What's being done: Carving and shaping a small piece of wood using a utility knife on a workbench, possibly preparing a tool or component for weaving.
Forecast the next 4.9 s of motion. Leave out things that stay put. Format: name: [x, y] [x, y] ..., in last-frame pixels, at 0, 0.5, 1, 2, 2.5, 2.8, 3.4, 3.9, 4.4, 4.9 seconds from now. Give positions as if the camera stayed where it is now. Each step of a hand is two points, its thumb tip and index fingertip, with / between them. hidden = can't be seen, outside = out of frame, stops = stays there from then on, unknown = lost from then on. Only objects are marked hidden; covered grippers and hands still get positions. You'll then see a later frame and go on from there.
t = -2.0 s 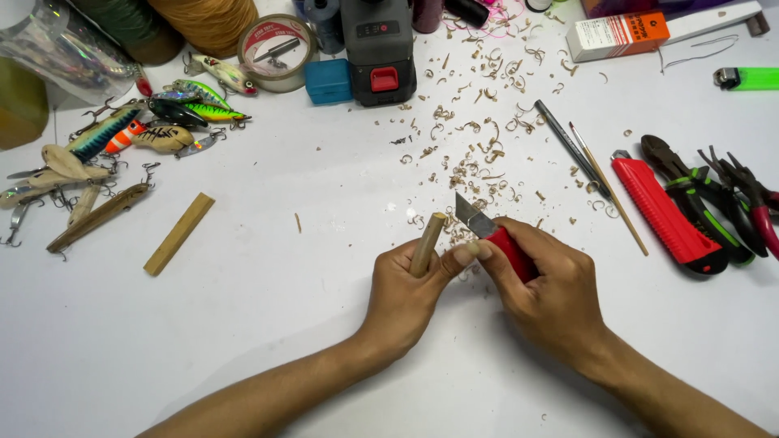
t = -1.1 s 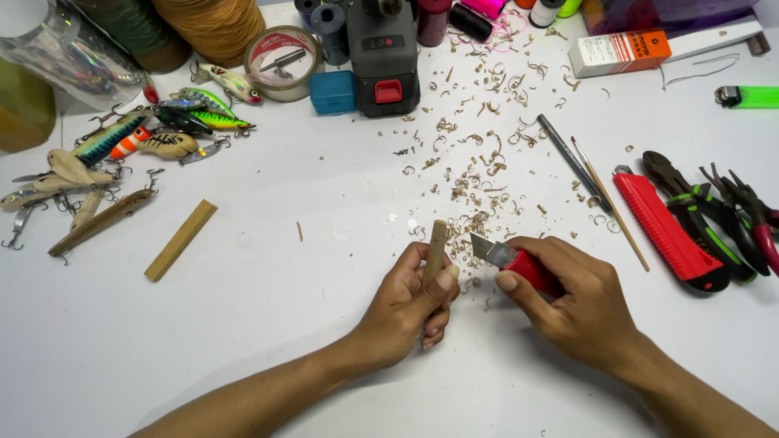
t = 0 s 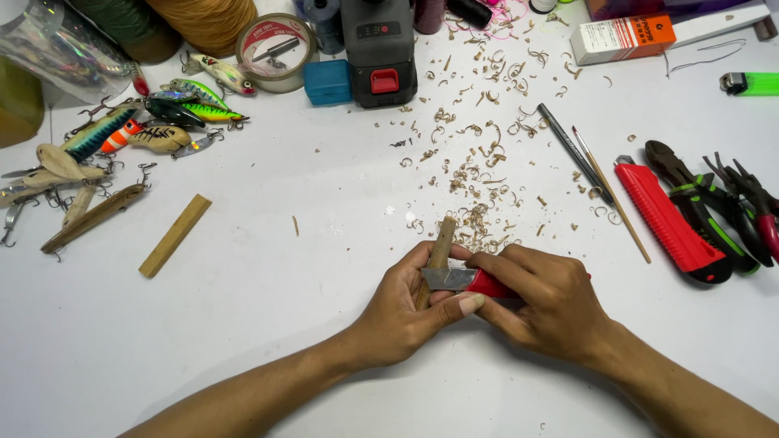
red utility knife with exposed blade: [486, 283] [503, 273] [489, 279] [487, 282] [489, 280] [491, 271] [488, 282] [489, 276] [490, 271] [495, 265]
left hand: [474, 301]/[473, 261] [475, 317]/[450, 270] [477, 297]/[480, 260] [475, 297]/[468, 272] [476, 296]/[465, 287] [472, 287]/[467, 292] [478, 300]/[468, 273] [474, 291]/[461, 290] [474, 287]/[440, 306] [476, 276]/[420, 304]
right hand: [472, 294]/[462, 250] [480, 286]/[491, 253] [473, 292]/[463, 247] [472, 293]/[477, 259] [470, 296]/[482, 258] [471, 286]/[486, 251] [472, 296]/[479, 261] [470, 292]/[483, 254] [472, 286]/[486, 252] [475, 275]/[492, 249]

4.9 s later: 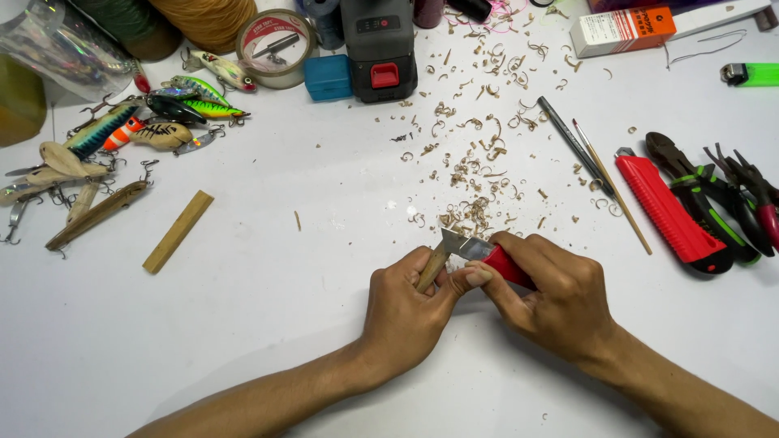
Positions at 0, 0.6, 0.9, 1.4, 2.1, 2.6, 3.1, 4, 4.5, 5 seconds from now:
small carved wooden stick: [432, 266] [435, 257] [443, 253] [444, 254] [441, 257] [439, 259] [435, 252] [437, 262] [419, 267] [433, 290]
red utility knife with exposed blade: [497, 258] [511, 241] [500, 264] [491, 271] [491, 267] [495, 260] [497, 249] [532, 233] [530, 234] [537, 243]
left hand: [478, 269]/[422, 297] [477, 260]/[411, 290] [496, 305]/[475, 265] [492, 296]/[474, 271] [476, 280]/[457, 286] [483, 275]/[427, 295] [487, 263]/[440, 292] [379, 207]/[438, 286] [355, 208]/[438, 287] [372, 219]/[482, 299]
right hand: [477, 268]/[494, 242] [491, 247]/[508, 234] [483, 276]/[496, 247] [472, 291]/[486, 256] [468, 285]/[487, 251] [475, 272]/[491, 245] [478, 258]/[491, 232] [515, 238]/[527, 223] [514, 257]/[530, 223] [536, 255]/[516, 236]

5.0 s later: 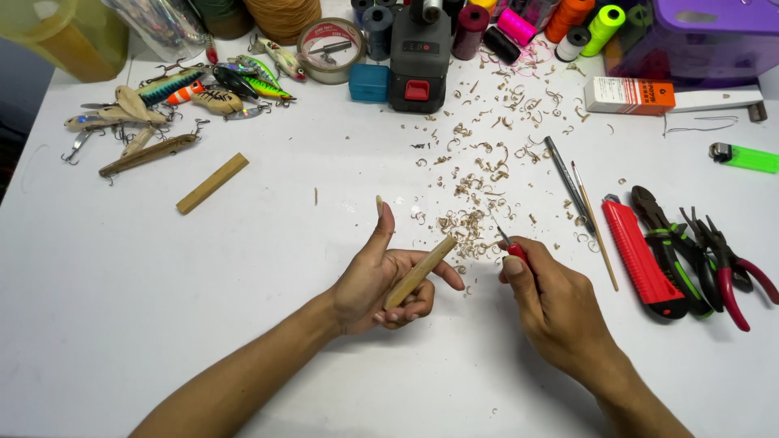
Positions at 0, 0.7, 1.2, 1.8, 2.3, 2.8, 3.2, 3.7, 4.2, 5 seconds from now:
red utility knife with exposed blade: [517, 255] [500, 268] [476, 285] [463, 300] [463, 301] [462, 304] [462, 302] [462, 300] stops
left hand: [382, 202]/[460, 291] [369, 218]/[448, 273] [452, 321]/[444, 287] [452, 312]/[456, 280] [452, 313]/[454, 281] [450, 313]/[448, 271] [451, 312]/[449, 271] [448, 310]/[446, 279] [448, 309]/[441, 281] [444, 301]/[445, 281]
right hand: [514, 264]/[501, 249] [486, 280]/[492, 254] [465, 297]/[472, 268] [445, 312]/[447, 270] [445, 314]/[455, 276] [445, 317]/[461, 285] [444, 314]/[459, 278] [443, 312]/[458, 276] [442, 310]/[459, 278] [443, 302]/[463, 279]

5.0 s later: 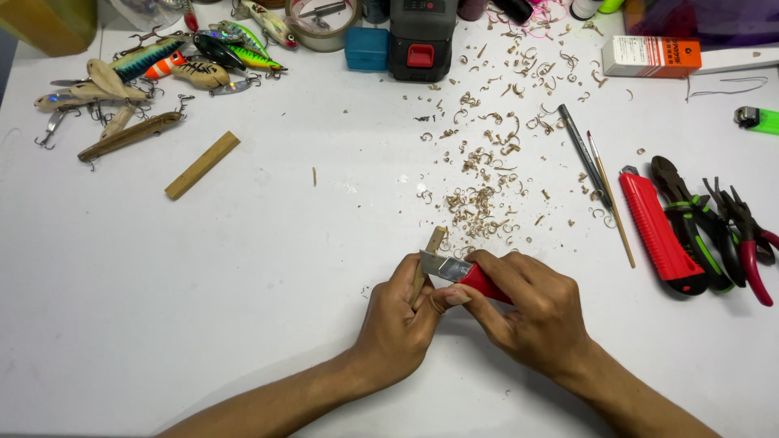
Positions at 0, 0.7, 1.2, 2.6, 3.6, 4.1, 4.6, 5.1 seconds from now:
red utility knife with exposed blade: [476, 279] [477, 270] [498, 254] [484, 276] [480, 282] stops
left hand: [456, 286]/[455, 264] [459, 282]/[427, 302] [462, 287]/[439, 281] [445, 276]/[454, 264] [454, 291]/[455, 269] [453, 292]/[457, 266] [451, 286]/[454, 269] [447, 283]/[438, 290]
right hand: [455, 287]/[476, 262] [458, 273]/[476, 256] [482, 262]/[493, 239] [464, 289]/[478, 254] [463, 294]/[473, 257] [463, 295]/[470, 261] [460, 294]/[473, 262] [457, 289]/[474, 264]

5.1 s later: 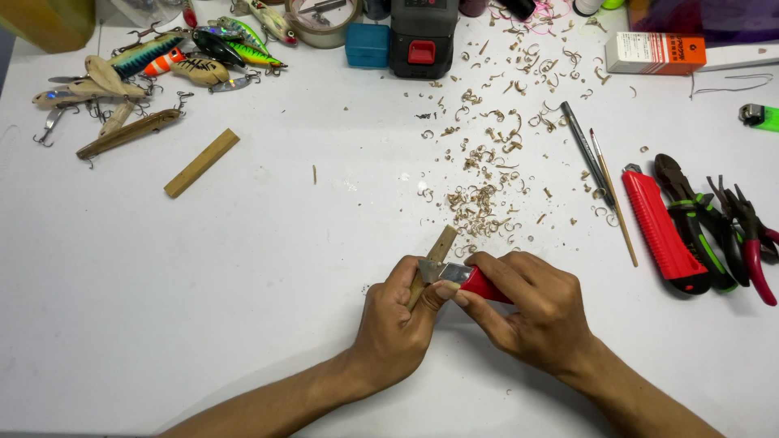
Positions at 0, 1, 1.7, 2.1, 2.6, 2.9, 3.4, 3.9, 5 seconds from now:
left hand: [448, 283]/[439, 290] [449, 271]/[402, 303] [466, 300]/[460, 288] [461, 291]/[444, 292] [451, 278]/[460, 270] [454, 285]/[466, 271] [450, 281]/[425, 300] [454, 283]/[456, 285] [448, 275]/[425, 300]

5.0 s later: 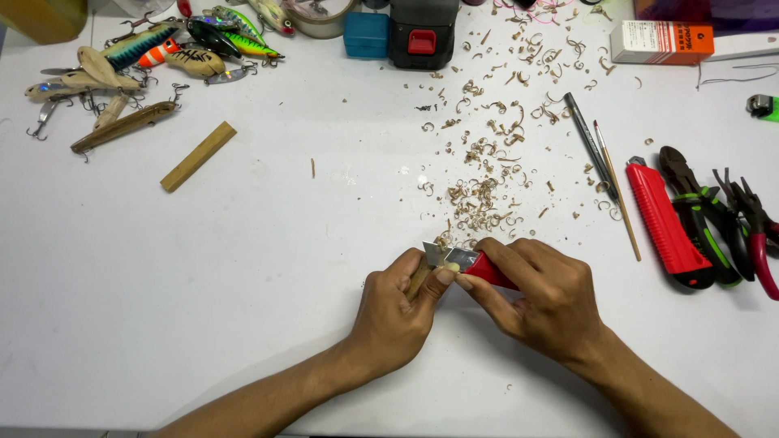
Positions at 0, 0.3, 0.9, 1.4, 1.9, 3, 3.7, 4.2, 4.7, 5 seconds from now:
red utility knife with exposed blade: [482, 268] [489, 255] [484, 272] [479, 275] [484, 278] [481, 282] [482, 276] [488, 260] [496, 259] [503, 255]
left hand: [449, 269]/[426, 295] [451, 260]/[409, 296] [481, 308]/[458, 284] [479, 304]/[451, 292] [458, 281]/[435, 296] [467, 296]/[466, 254] [463, 289]/[456, 278] [456, 279]/[423, 308] [478, 306]/[416, 295] [471, 313]/[419, 293]
right hand: [463, 273]/[481, 253] [467, 263]/[487, 241] [466, 285]/[483, 255] [460, 288]/[476, 256] [467, 286]/[480, 256] [470, 292]/[477, 260] [465, 285]/[481, 258] [473, 265]/[488, 243] [479, 268]/[491, 248] [485, 261]/[495, 242]

